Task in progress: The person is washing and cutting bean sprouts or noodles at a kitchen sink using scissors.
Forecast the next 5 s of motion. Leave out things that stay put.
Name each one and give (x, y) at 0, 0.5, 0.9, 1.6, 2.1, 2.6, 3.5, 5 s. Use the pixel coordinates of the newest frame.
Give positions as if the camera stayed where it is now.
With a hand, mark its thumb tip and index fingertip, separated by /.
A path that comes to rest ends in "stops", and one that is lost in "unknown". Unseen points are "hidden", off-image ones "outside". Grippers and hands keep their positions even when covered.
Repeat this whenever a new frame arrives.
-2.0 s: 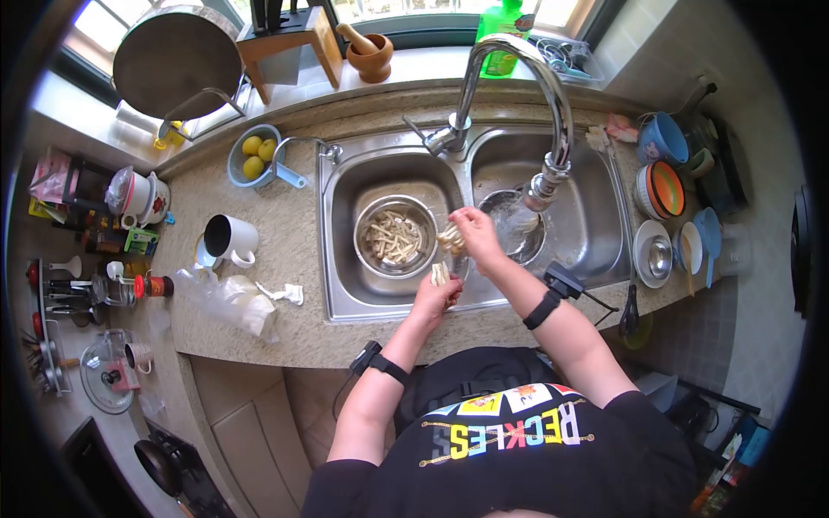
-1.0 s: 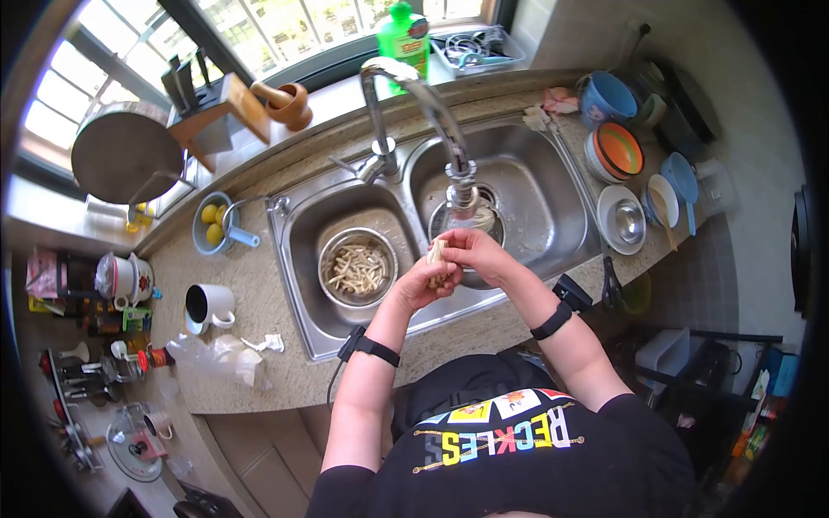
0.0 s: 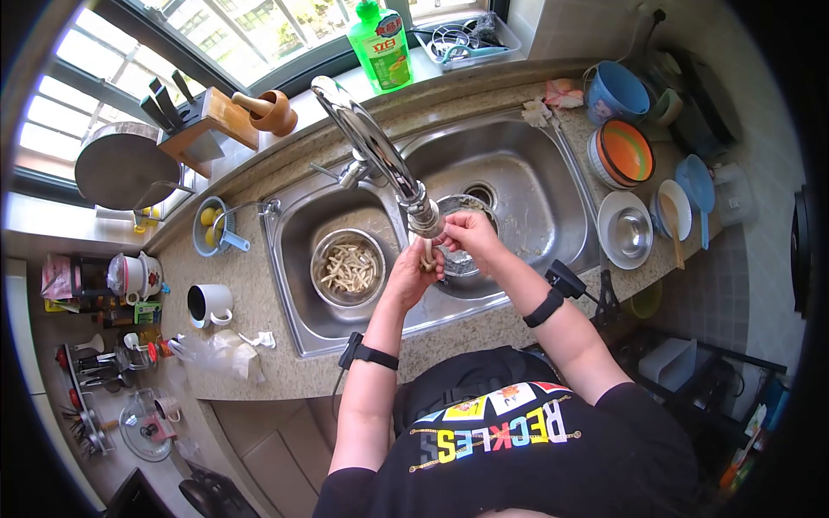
left hand: (419, 234)/(438, 240) (418, 239)/(444, 250) (428, 241)/(446, 246) (437, 242)/(440, 240) stops
right hand: (442, 222)/(435, 224) (435, 234)/(439, 241) (442, 228)/(442, 230) (438, 227)/(436, 235) (437, 223)/(434, 232) (431, 236)/(437, 238) (439, 231)/(437, 236) (440, 230)/(438, 237)

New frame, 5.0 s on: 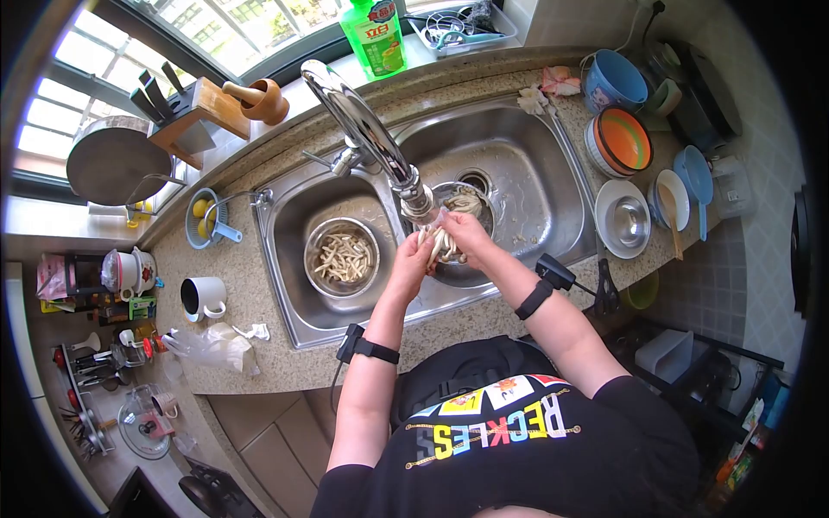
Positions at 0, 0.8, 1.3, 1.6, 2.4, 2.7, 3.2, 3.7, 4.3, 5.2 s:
bunch of loose pale mushroom stems: (439, 242) (437, 235) (435, 244) (443, 249) (441, 246) (440, 237) (450, 236) (459, 234) (450, 243) (447, 238)
left hand: (432, 233)/(437, 238) (433, 225)/(436, 231) (423, 224)/(425, 224) (427, 224)/(432, 228) (438, 226)/(443, 233) (432, 225)/(435, 229) (423, 228)/(424, 227) (419, 221)/(420, 217) (431, 222)/(429, 222) (430, 226)/(431, 208)
right hand: (434, 217)/(433, 224) (452, 200)/(454, 211) (433, 223)/(434, 228) (434, 219)/(431, 229) (430, 215)/(428, 219) (433, 211)/(430, 211) (443, 202)/(439, 209) (455, 205)/(451, 212) (435, 229)/(433, 229) (433, 210)/(432, 209)

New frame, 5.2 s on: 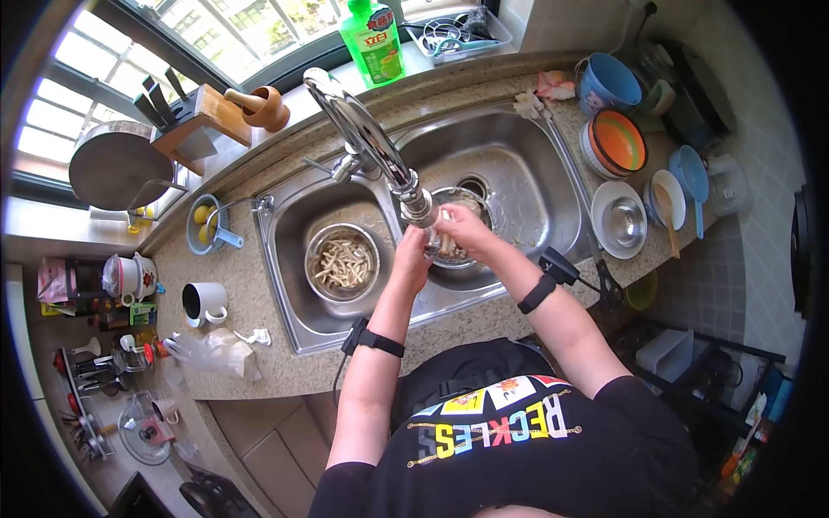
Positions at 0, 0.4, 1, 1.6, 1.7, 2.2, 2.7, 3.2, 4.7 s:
bunch of loose pale mushroom stems: (446, 241) (423, 235) (386, 283) hidden hidden hidden hidden hidden hidden
large cluster of pale mushrooms: (464, 207) (464, 207) (464, 207) (464, 207) (464, 207) (464, 207) (459, 214) (455, 228) (444, 224)
left hand: (429, 230)/(429, 212) (395, 272)/(400, 265) (343, 300)/(345, 292) (323, 313)/(326, 306) (330, 306)/(333, 298) (365, 280)/(368, 274) (407, 256)/(409, 252) (435, 225)/(427, 213) (436, 216)/(440, 216)
right hand: (431, 213)/(430, 213) (424, 198)/(415, 198) (376, 260)/(379, 261) (336, 269)/(333, 257) (333, 267)/(330, 253) (456, 217)/(458, 212) (464, 204)/(466, 207) (449, 224)/(464, 215) (510, 181)/(505, 179)

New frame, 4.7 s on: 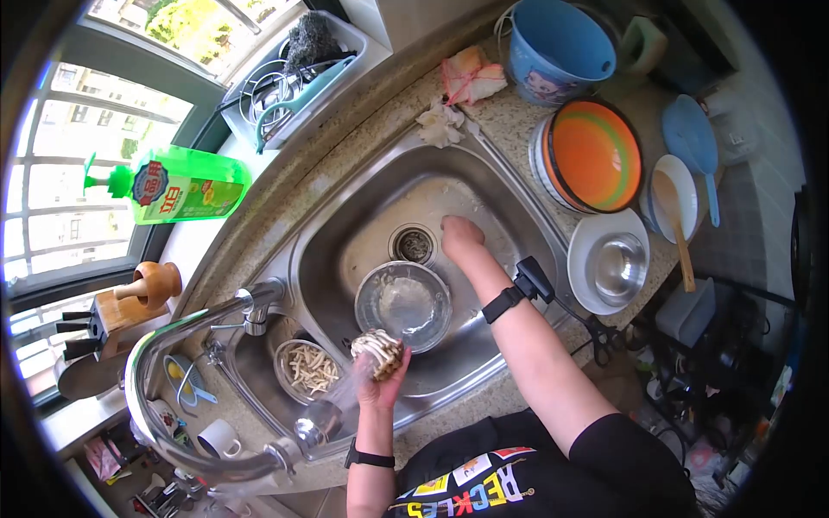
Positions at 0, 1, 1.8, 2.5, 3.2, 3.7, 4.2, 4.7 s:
large cluster of pale mushrooms: (377, 354) (387, 340) (380, 348) (376, 367) (348, 400) (345, 417) (351, 430) (363, 433)
left hand: (363, 351)/(373, 333) (375, 337)/(382, 326) (369, 344)/(376, 333) (354, 366)/(370, 350) (333, 405)/(341, 378) (331, 422)/(340, 393) (339, 434)/(350, 407) (349, 436)/(360, 411)
right hand: (451, 232)/(446, 227) (412, 255)/(412, 253) (389, 241)/(382, 240) (373, 302)/(383, 297) (371, 374)/(378, 368) (358, 388)/(366, 392) (346, 374)/(344, 368) (342, 366)/(330, 370)

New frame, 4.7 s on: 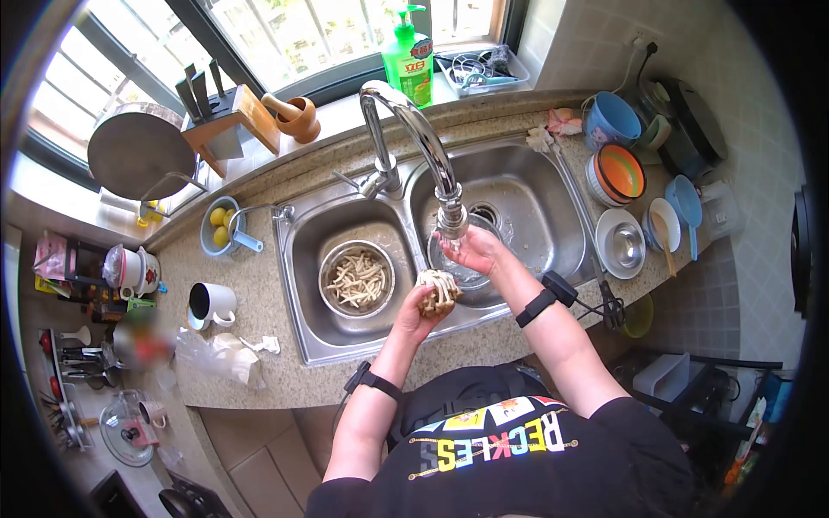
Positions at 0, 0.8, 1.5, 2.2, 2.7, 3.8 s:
large cluster of pale mushrooms: (438, 291) (422, 303) (411, 288) (472, 249) (478, 260) (471, 264)
black-handled kitchen scissors: (610, 303) (610, 303) (610, 303) (610, 303) (610, 303) (569, 293)
left hand: (430, 284)/(442, 273) (415, 296)/(429, 286) (405, 286)/(417, 267) (485, 249)/(483, 234) (490, 269)/(483, 253) (483, 275)/(480, 257)
right hand: (455, 221)/(443, 223) (460, 259)/(452, 257) (435, 263)/(427, 255) (491, 278)/(492, 249) (524, 277)/(521, 267) (574, 325)/(573, 320)

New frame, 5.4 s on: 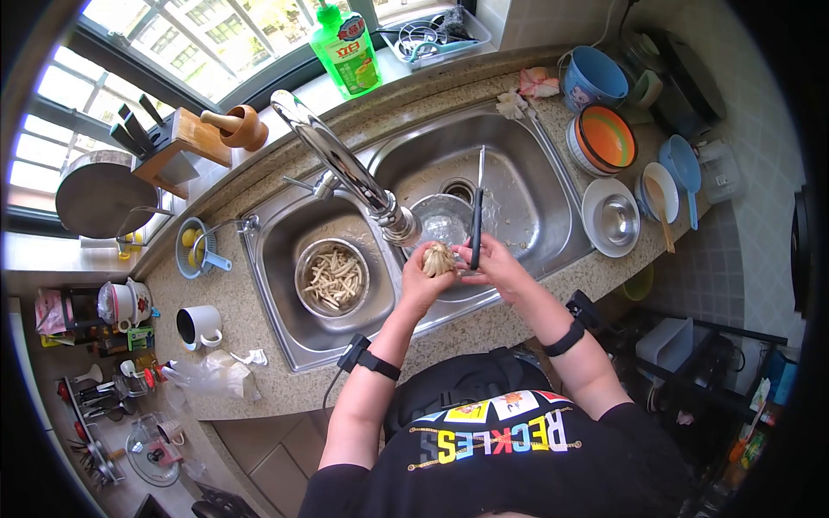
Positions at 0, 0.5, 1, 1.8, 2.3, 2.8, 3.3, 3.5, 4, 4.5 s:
large cluster of pale mushrooms: (437, 260) (422, 256) (431, 261) (429, 256) (433, 261) (435, 255) (435, 262) (429, 260) (420, 252) (392, 267)
black-handled kitchen scissors: (478, 205) (469, 282) (472, 292) (473, 282) (469, 285) (476, 281) (472, 283) (483, 270) (501, 275) (453, 260)
left hand: (453, 268)/(441, 244) (434, 263)/(418, 248) (437, 267)/(425, 243) (439, 260)/(429, 240) (437, 266)/(431, 242) (442, 261)/(432, 239) (443, 267)/(437, 243) (439, 263)/(432, 243) (428, 253)/(429, 232) (403, 275)/(404, 252)
right hand: (462, 248)/(465, 245) (482, 330)/(505, 304) (484, 333)/(506, 316) (487, 314)/(498, 303) (481, 319)/(501, 305) (488, 310)/(499, 305) (490, 312)/(504, 303) (497, 306)/(507, 301) (518, 303)/(531, 297) (473, 284)/(493, 270)

